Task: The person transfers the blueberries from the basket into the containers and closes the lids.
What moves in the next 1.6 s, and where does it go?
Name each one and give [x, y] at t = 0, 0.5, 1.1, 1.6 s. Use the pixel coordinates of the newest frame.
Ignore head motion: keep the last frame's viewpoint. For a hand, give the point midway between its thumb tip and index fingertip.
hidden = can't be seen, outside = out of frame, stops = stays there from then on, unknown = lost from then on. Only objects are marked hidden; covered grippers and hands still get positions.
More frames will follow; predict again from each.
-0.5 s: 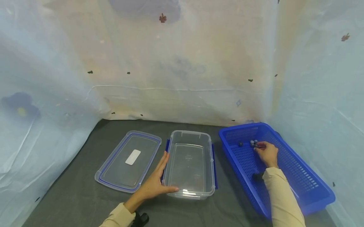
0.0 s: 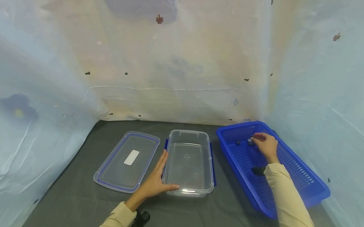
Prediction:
dark blueberry: [253, 137] [251, 130] [238, 122] [215, 119]
right hand: [252, 136] [249, 131] [238, 123] [215, 120]

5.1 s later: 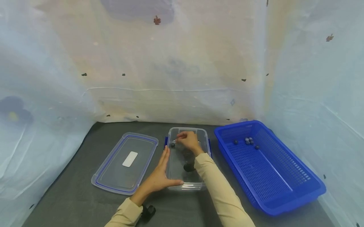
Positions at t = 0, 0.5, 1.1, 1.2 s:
right hand: [174, 139] [176, 132] [186, 126] [188, 125]

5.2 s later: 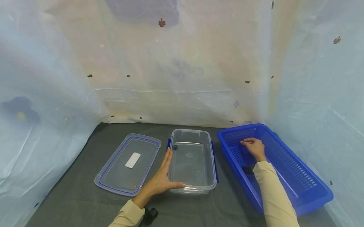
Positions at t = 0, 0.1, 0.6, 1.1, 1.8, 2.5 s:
dark blueberry: [242, 143] [243, 141] [246, 135] [244, 128] [231, 125] [214, 125]
right hand: [242, 142] [243, 141] [246, 135] [242, 129] [230, 126] [213, 127]

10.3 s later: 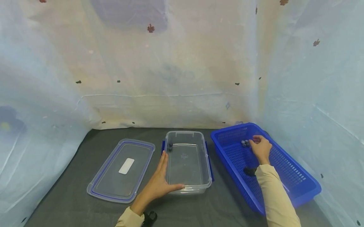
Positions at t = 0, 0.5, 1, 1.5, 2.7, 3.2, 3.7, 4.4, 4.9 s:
dark blueberry: hidden [253, 148] [253, 148] [253, 148] [250, 143] [248, 136] [246, 129] [233, 122] [218, 120]
right hand: [251, 138] [252, 145] [251, 147] [252, 150] [250, 143] [249, 136] [246, 130] [232, 122] [218, 121]

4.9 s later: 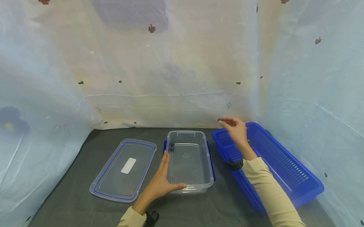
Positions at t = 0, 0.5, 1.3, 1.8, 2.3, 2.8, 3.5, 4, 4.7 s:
dark blueberry: [220, 120] [203, 122] [183, 128] [176, 136] [176, 142] [176, 145] stops
right hand: [219, 121] [202, 122] [181, 129] [174, 137] [174, 143] [175, 146] [177, 146] [176, 141] [181, 130]

